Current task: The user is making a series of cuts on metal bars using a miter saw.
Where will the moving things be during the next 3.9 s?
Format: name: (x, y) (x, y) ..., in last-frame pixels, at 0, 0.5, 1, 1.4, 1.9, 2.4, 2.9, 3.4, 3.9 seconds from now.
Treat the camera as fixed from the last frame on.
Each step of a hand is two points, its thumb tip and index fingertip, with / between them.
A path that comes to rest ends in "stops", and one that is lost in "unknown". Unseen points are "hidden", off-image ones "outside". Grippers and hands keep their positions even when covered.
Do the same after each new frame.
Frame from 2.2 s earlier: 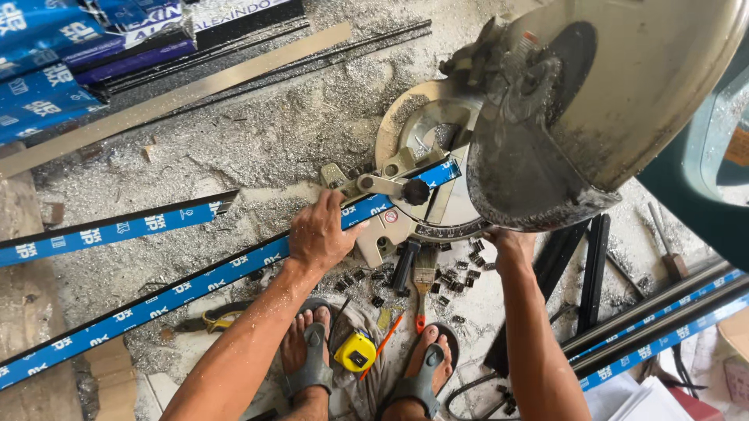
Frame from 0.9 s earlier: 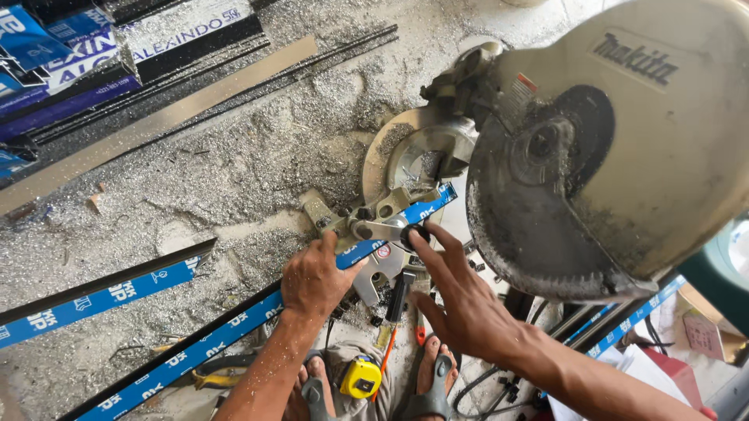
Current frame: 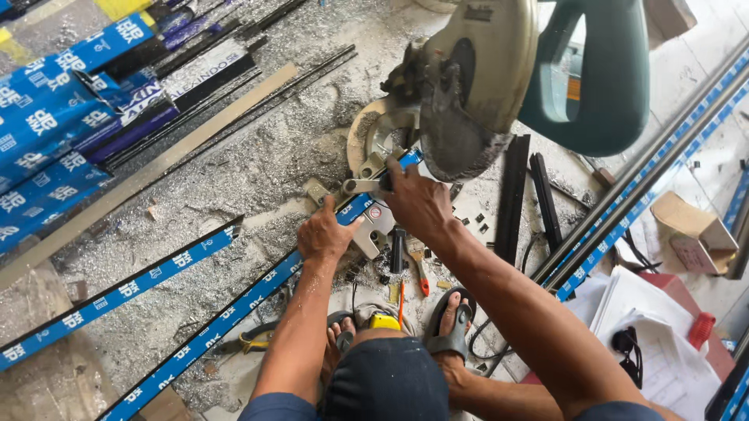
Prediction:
long black metal bar with blue film: (267, 284) (276, 279) (273, 281) (258, 293) (246, 304) (285, 269) (315, 241) stops
Makita miter saw with teal handle: (468, 105) (468, 105) (469, 115) (458, 139) (449, 162) (467, 159) (476, 153) stops
right hand: (384, 202)/(392, 175) (381, 201)/(392, 191) (584, 54)/(621, 32) (546, 150)/(620, 64) (496, 223)/(559, 179) (490, 225)/(548, 184) (484, 227)/(531, 188) stops

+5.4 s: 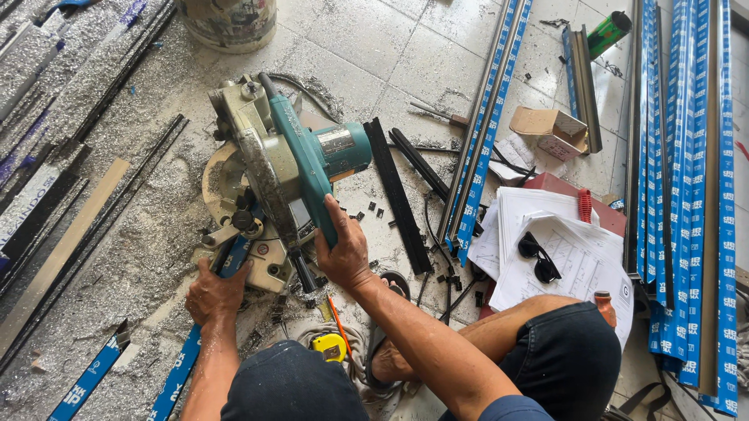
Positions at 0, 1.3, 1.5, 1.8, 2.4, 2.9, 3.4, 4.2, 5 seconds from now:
long black metal bar with blue film: (211, 310) (159, 419) (167, 414) (178, 382) (200, 334) (210, 324) (178, 395) outside outside
Makita miter saw with teal handle: (279, 175) (146, 168) (178, 153) (242, 130) (239, 126) (239, 126) (249, 139) (264, 178) (272, 181)
left hand: (250, 268)/(211, 271) (258, 263)/(226, 267) (259, 262)/(225, 265) (255, 265)/(223, 265) (258, 260)/(220, 260) (259, 265)/(222, 262) (263, 265)/(229, 268) (255, 273)/(226, 275) (258, 272)/(232, 272)
right hand: (320, 237)/(330, 201) (274, 98)/outside (319, 55)/(315, 14) (325, 162)/(324, 164) (412, 220)/(420, 215) outside (282, 109)/(260, 5) (322, 219)/(334, 167) (330, 246)/(353, 213)

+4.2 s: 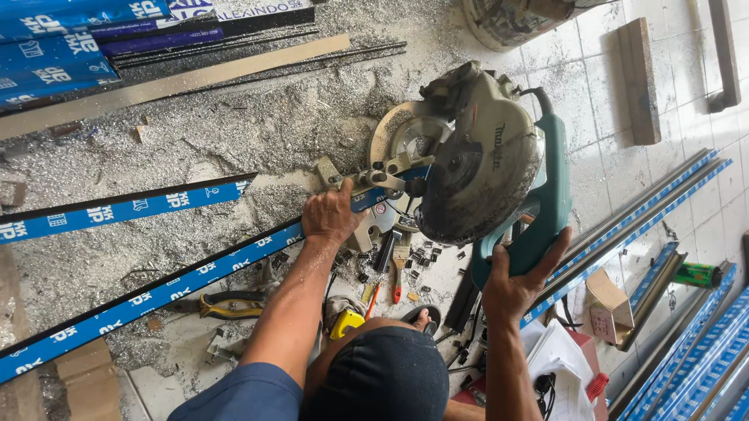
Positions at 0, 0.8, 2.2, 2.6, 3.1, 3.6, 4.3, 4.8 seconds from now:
long black metal bar with blue film: (211, 271) (185, 278) (284, 237) (280, 234) (349, 231) (329, 249) (346, 248) (336, 221)
Makita miter saw with teal handle: (468, 170) (446, 165) (524, 151) stops
left hand: (366, 218)/(348, 201) (360, 215)/(343, 198) (373, 214)/(346, 187) (340, 207)/(327, 191) (354, 238)/(340, 229) (353, 264)/(336, 236) (321, 274)/(311, 259) (247, 273)/(235, 271)
right hand: (502, 250)/(577, 237) (452, 259)/(505, 259) (406, 194)/(417, 173) (402, 208)/(401, 216) (384, 251)/(384, 234) (355, 253)/(363, 227) (444, 218)/(446, 188) (428, 215)/(431, 181)

